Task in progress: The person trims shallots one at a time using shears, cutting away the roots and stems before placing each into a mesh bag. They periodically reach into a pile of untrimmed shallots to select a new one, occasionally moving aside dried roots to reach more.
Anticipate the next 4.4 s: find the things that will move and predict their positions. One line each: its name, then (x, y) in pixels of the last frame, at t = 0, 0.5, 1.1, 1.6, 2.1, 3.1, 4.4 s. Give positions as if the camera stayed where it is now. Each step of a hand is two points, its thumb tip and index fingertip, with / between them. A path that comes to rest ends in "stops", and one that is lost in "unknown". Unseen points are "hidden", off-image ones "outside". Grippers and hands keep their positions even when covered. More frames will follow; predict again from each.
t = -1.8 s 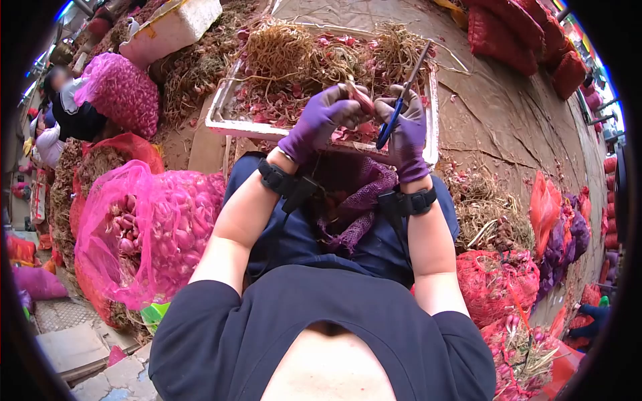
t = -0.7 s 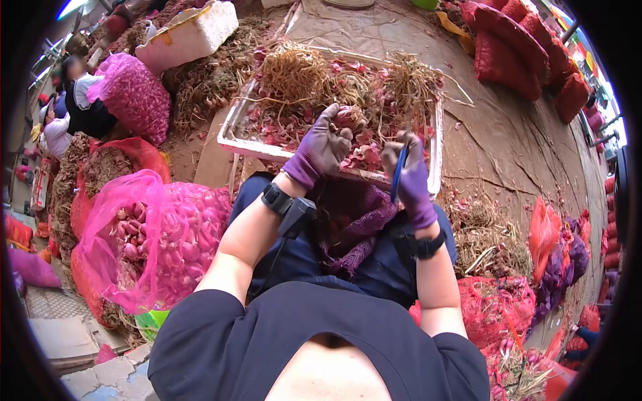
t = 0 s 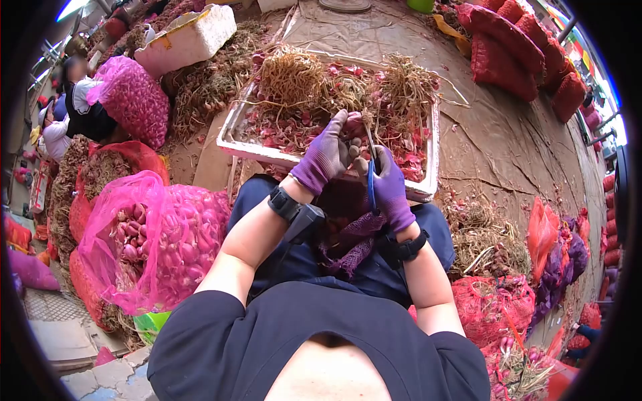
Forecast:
blue-handled shears: (374, 156) (374, 156) (380, 157) (380, 155) (382, 131) (400, 134) (382, 139)
red shallot: (354, 125) (355, 127) (358, 131) (362, 131) (368, 142) (360, 147) (366, 140)
left hand: (342, 112)/(356, 119) (342, 112)/(354, 120) (347, 114)/(361, 120) (353, 114)/(367, 122) (360, 130)/(377, 133) (357, 133)/(367, 135) (361, 139)/(363, 127)
right hand: (358, 161)/(370, 152) (360, 156)/(376, 164) (372, 151)/(369, 166) (364, 155)/(381, 153) (370, 142)/(381, 125) (380, 138)/(392, 129) (362, 150)/(377, 134)

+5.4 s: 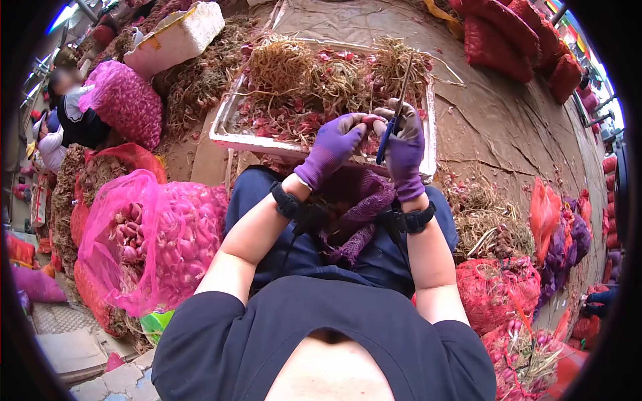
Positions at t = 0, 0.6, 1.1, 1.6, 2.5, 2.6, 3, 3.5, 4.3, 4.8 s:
blue-handled shears: (395, 113) (394, 118) (383, 122) (384, 123) (394, 117) (402, 115) (399, 115) (430, 121) (372, 118) (390, 116)
red shallot: (367, 121) (343, 120) (364, 130) (354, 129) (364, 134) (370, 129) (367, 130) (361, 132) (328, 124) (334, 120)
left hand: (364, 126)/(371, 121) (341, 109)/(347, 109) (360, 118)/(367, 112) (344, 110)/(348, 111) (366, 136)/(363, 141) (363, 135)/(360, 140) (372, 131)/(378, 117) (346, 128)/(365, 131) (325, 133)/(336, 118) (345, 123)/(347, 116)
right hand: (375, 122)/(389, 103) (376, 121)/(383, 118) (366, 134)/(368, 124) (364, 135)/(370, 120) (380, 121)/(381, 112) (384, 121)/(385, 112) (382, 121)/(386, 113) (406, 119)/(419, 111) (370, 129)/(376, 118) (382, 127)/(387, 117)

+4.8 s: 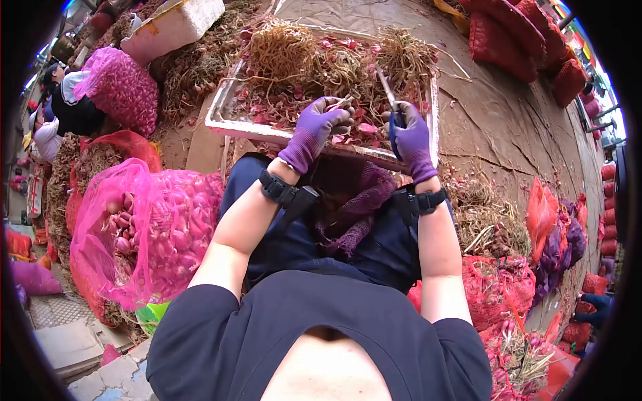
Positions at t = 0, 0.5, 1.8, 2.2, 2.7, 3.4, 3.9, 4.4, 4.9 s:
blue-handled shears: (393, 106) (394, 100) (407, 104) (410, 103) (397, 104) (396, 113) (391, 113) (385, 112) (398, 113)
red shallot: (335, 108) (348, 110) (367, 115) (372, 115) (348, 112) (350, 113) (363, 117) stops
left hand: (346, 112)/(348, 105) (358, 112)/(364, 110) (372, 125)/(372, 105) (358, 104)/(374, 105) (345, 99)/(355, 104) (349, 107)/(358, 108) (362, 121)/(369, 116) (360, 130)/(367, 118) (363, 111)/(369, 118)
right hand: (385, 117)/(390, 107) (388, 115)/(394, 100) (389, 111)/(398, 94) (395, 117)/(392, 102) (384, 108)/(395, 99) (376, 116)/(383, 109) (372, 118)/(381, 106) (369, 117)/(380, 107) (381, 115)/(391, 105)

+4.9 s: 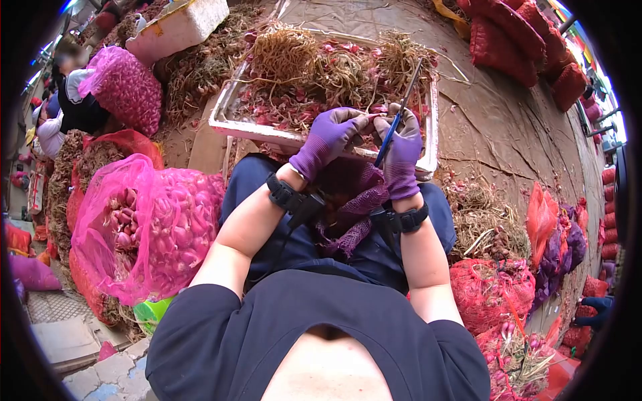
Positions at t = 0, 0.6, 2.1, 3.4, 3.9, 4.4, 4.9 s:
blue-handled shears: (398, 115) (392, 114) (423, 111) (377, 153) (431, 150) (395, 123) (389, 113)
bundle of shallots with dried stems: (342, 73) (342, 73) (342, 73) (342, 73) (342, 73) (349, 72) (371, 93)
left hand: (363, 113)/(370, 120) (364, 130)/(367, 123) (366, 113)/(369, 123) (120, 189)/(90, 190) (337, 111)/(322, 100) (331, 80)/(324, 76) (362, 118)/(360, 99)
right hand: (381, 117)/(391, 107) (373, 119)/(387, 107) (399, 111)/(408, 103) (363, 147)/(372, 134) (422, 144)/(425, 130) (382, 125)/(386, 121) (376, 110)/(376, 120)

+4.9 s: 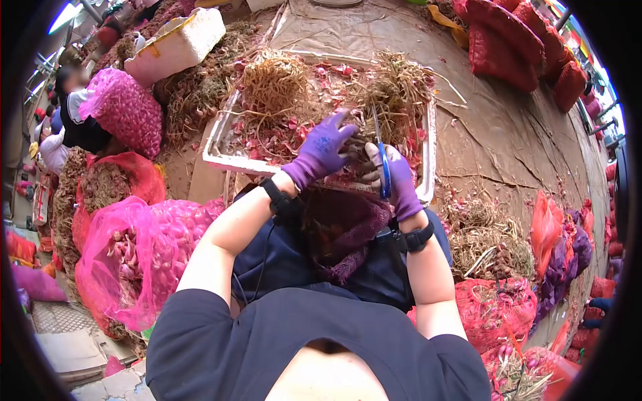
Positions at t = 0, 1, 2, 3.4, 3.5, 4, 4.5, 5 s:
blue-handled shears: (381, 146) (363, 172) (339, 155) (383, 140) (389, 139) (404, 138) (378, 148) (404, 148)
red shallot cluster with dry stems: hidden (323, 105) (299, 139) (354, 149) (354, 152) (360, 150) (358, 148) (364, 150)
bundle of shallots with dried stems: (363, 122) (356, 106) (340, 102) stops
left hand: (354, 151)/(351, 131) (328, 93)/(329, 106) (294, 117)/(307, 124) (357, 161)/(361, 136) (357, 162)/(364, 145) (358, 152)/(366, 137) (355, 145)/(359, 127) (350, 142)/(357, 134)
right hand: (366, 146)/(368, 153) (385, 165)/(346, 178) (340, 151)/(329, 167) (363, 146)/(374, 132) (368, 148)/(375, 134) (381, 149)/(387, 133) (363, 149)/(374, 136) (378, 148)/(391, 136)

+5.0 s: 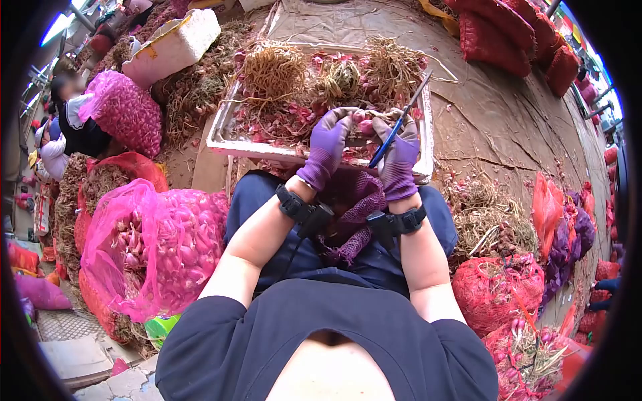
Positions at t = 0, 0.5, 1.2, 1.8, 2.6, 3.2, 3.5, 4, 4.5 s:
blue-handled shears: (401, 118) (381, 126) (389, 120) (374, 123) (387, 119) (374, 141) (387, 136) (391, 116) (373, 125)
red shallot cluster with dry stems: (363, 123) (354, 126) (363, 134) (341, 122) (356, 123) (340, 119) (341, 129) (357, 140) (349, 135)
left hand: (350, 117)/(356, 110) (349, 115)/(354, 114) (358, 122)/(373, 128) (342, 112)/(356, 120) (357, 121)/(361, 125) (344, 110)/(344, 121) (345, 119)/(353, 117) (348, 138)/(358, 141) (343, 118)/(356, 132)
right hand: (377, 119)/(388, 109) (363, 128)/(378, 113) (371, 128)/(382, 111) (360, 137)/(364, 119) (366, 125)/(377, 108) (361, 151)/(375, 139) (367, 138)/(379, 127) (376, 126)/(382, 115) (365, 140)/(366, 118)

